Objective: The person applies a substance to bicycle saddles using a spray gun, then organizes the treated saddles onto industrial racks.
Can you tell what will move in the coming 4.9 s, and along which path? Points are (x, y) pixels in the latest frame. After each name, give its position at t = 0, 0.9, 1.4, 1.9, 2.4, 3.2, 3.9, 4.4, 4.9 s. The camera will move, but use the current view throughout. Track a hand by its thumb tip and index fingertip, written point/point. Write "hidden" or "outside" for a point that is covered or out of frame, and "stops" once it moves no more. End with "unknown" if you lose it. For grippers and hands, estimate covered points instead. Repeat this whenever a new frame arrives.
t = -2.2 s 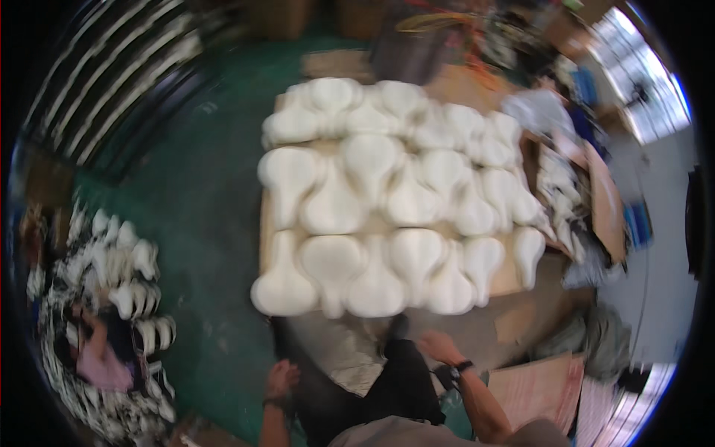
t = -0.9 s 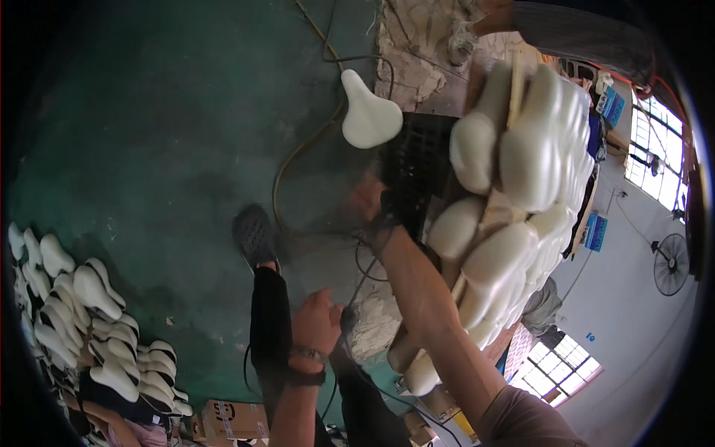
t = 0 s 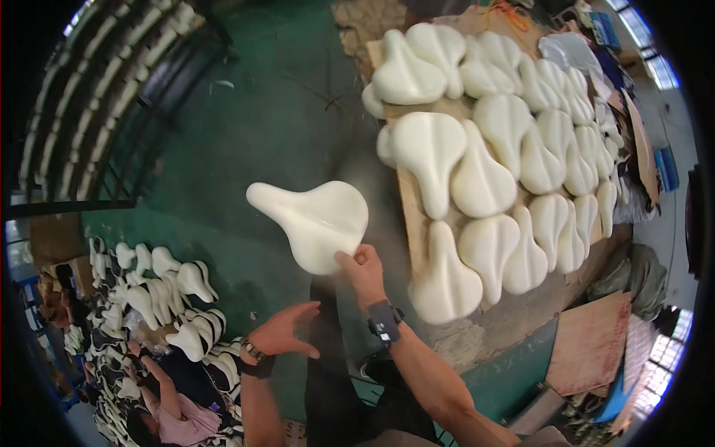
white foam bicycle saddle: (318, 221) (576, 370) (610, 305) (601, 224) stops
metal spray gun with green nozzle: hidden hidden (613, 161) (613, 161) (613, 161) (613, 161) (641, 172) (686, 273) (683, 279)
yellowish spray gun hose: (297, 91) (297, 91) (297, 91) (297, 91) (297, 91) (297, 91) (638, 210) (659, 280) (620, 278)
left hand: (319, 348)/(316, 299) (566, 366)/(568, 348) (610, 305)/(607, 278) (519, 394)/(506, 395) (570, 339)/(561, 333) (590, 350)/(579, 352) (605, 317)/(596, 321) (672, 288)/(673, 268) (568, 341)/(562, 343)
right hand: (343, 252)/(352, 250) (572, 383)/(567, 367) (610, 321)/(603, 312) (598, 236)/(589, 237) (601, 286)/(596, 286) (607, 178)/(603, 177) (639, 187)/(638, 190) (683, 281)/(684, 274) unknown

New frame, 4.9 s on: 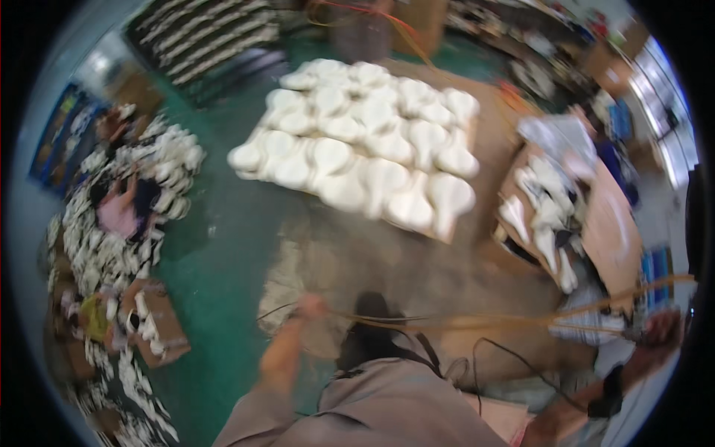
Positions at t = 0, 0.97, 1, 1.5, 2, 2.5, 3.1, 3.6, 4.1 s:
metal spray gun with green nozzle: (564, 302) (525, 310) (526, 309) (519, 325) (494, 315) (444, 277) (400, 261) (382, 259) (363, 290)
yellowish spray gun hose: (469, 322) (397, 358) (398, 356) (406, 355) (402, 347) (372, 322) (355, 315) (343, 313) (328, 327)
left hand: (330, 312)/(324, 312) (350, 340)/(333, 345) (350, 340)/(334, 345) (354, 340)/(337, 344) (350, 335)/(335, 339) (329, 313)/(313, 315) (315, 305)/(302, 306) (308, 312)/(299, 313) (291, 319)/(277, 322)

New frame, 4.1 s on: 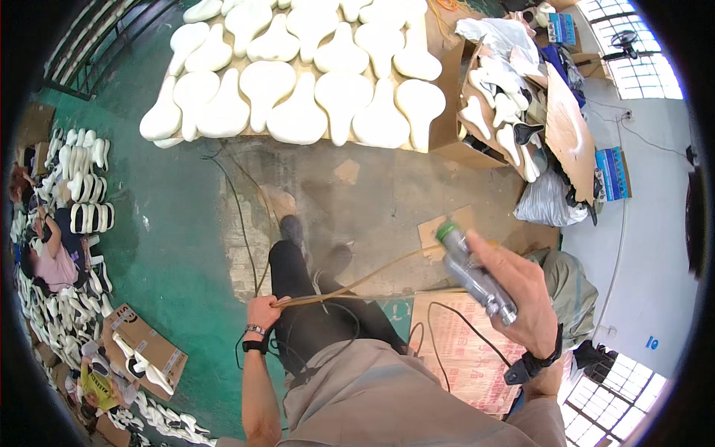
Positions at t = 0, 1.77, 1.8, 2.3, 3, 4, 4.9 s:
metal spray gun with green nozzle: (475, 273) (236, 206) (236, 215) (208, 228) (109, 215) (92, 191) (79, 197)
yellowish spray gun hose: (341, 292) (243, 266) (242, 268) (236, 271) (184, 258) (147, 250) (144, 246)
left hand: (290, 299)/(274, 308) (229, 275)/(220, 278) (229, 276)/(220, 279) (219, 281)/(210, 284) (173, 263)/(166, 265) (121, 283)/(117, 291) (138, 270)/(134, 276)
right hand: (477, 295)/(476, 232) (214, 229)/(191, 146) (218, 234)/(191, 152) (184, 251)/(155, 175) (105, 233)/(95, 169) (82, 211)/(74, 159) (65, 205)/(60, 164)

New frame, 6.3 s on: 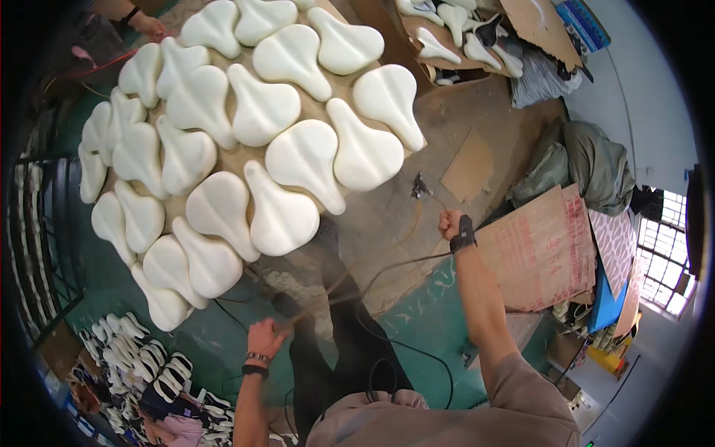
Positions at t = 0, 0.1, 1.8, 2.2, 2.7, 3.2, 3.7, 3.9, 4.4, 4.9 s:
white foam bicycle saddle: (363, 151) (363, 151) (211, 237) (137, 246) (100, 247) (94, 273) (92, 282) (91, 295) (98, 249) (89, 246)
wooden board loaded with white saddles: (223, 140) (223, 140) (98, 232) (79, 236) (67, 239) (66, 238) (71, 239) (70, 248) (75, 230) (71, 224)
yellowish spray gun hose: (341, 282) (79, 176) stops
left hand: (280, 337)/(270, 328) (295, 301)/(285, 283) (131, 338)/(132, 334) (101, 323)/(102, 320) (85, 304)/(87, 303) (95, 301)/(95, 299) (108, 294)/(108, 292) (99, 299)/(100, 296) (94, 282)/(93, 282) (77, 288)/(76, 288)
right hand: (440, 211)/(442, 213) (446, 203)/(448, 204) (320, 203)/(335, 196) (192, 217)/(202, 217) (127, 228)/(137, 225) (99, 277)/(108, 278) (79, 294)/(88, 296) (90, 305)/(97, 306) (109, 248)/(112, 247) (100, 247)/(102, 247)

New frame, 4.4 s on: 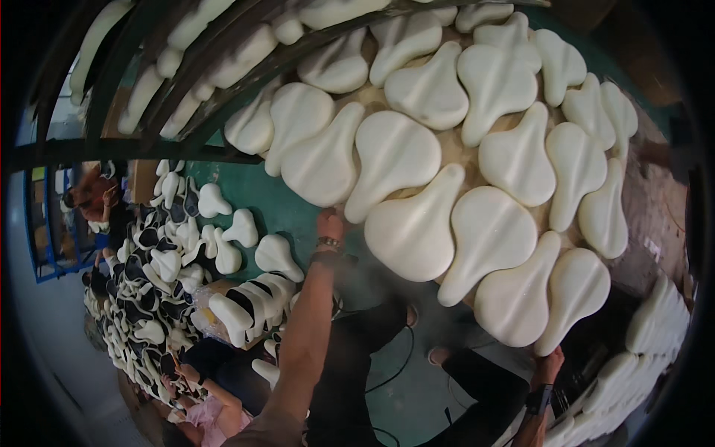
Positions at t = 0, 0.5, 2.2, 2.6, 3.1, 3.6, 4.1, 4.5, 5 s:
white foam bicycle saddle: (516, 296) (471, 230) (454, 107) (452, 117) (434, 128) (442, 118) (452, 52) (461, 18) hidden
wooden board loaded with white saddles: (447, 140) (426, 126) (388, 104) (395, 65) (407, 67) (424, 65) (447, 25) (671, 320) (671, 320)
left hand: (344, 217)/(338, 210) (278, 163)/(273, 159) (276, 134)/(284, 133) (275, 140)/(282, 142) (267, 151)/(272, 148) (263, 151)/(265, 149) (280, 129)/(287, 129) (314, 95)/(322, 106) (502, 213)/(502, 209)
right hand: (546, 340)/(542, 336) (500, 274)/(493, 270) (538, 153)/(518, 141) (522, 20)/(517, 27) (517, 35)/(519, 34) (515, 151)/(504, 161) (522, 66)/(516, 75) (496, 42)/(492, 54) (638, 158)/(610, 131)

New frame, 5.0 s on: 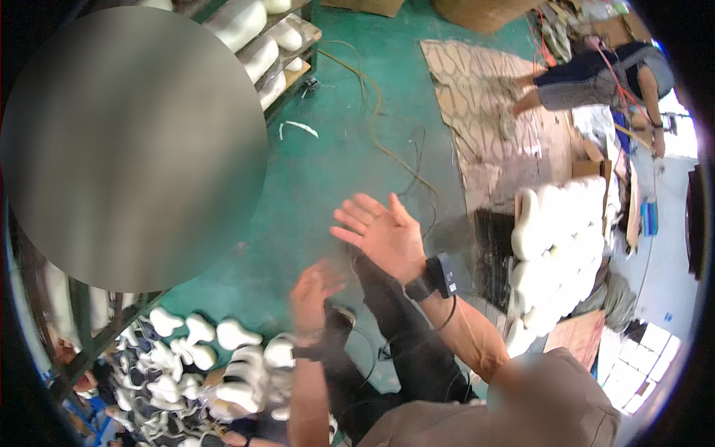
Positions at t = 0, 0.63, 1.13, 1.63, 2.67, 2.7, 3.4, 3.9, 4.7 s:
metal spray gun with green nozzle: hidden hidden hidden (555, 275) (555, 275) (555, 275) (555, 275) (555, 275) (583, 330)
yellowish spray gun hose: (385, 151) (385, 151) (385, 151) (385, 151) (385, 151) (385, 151) (385, 151) (385, 151) (573, 319)
left hand: (317, 273)/(323, 262) (497, 422)/(487, 423) (545, 420)/(537, 425) (568, 416)/(562, 419) (596, 387)/(591, 390) (597, 385)/(592, 388) (577, 327)/(575, 325) (543, 283)/(542, 277) (572, 331)/(571, 329)
right hand: (392, 195)/(356, 201) (538, 433)/(532, 432) (556, 424)/(558, 420) (567, 423)/(570, 414) (589, 396)/(593, 389) (591, 394)/(594, 387) (589, 331)/(586, 331) (567, 341)/(565, 337) (571, 339)/(568, 335)

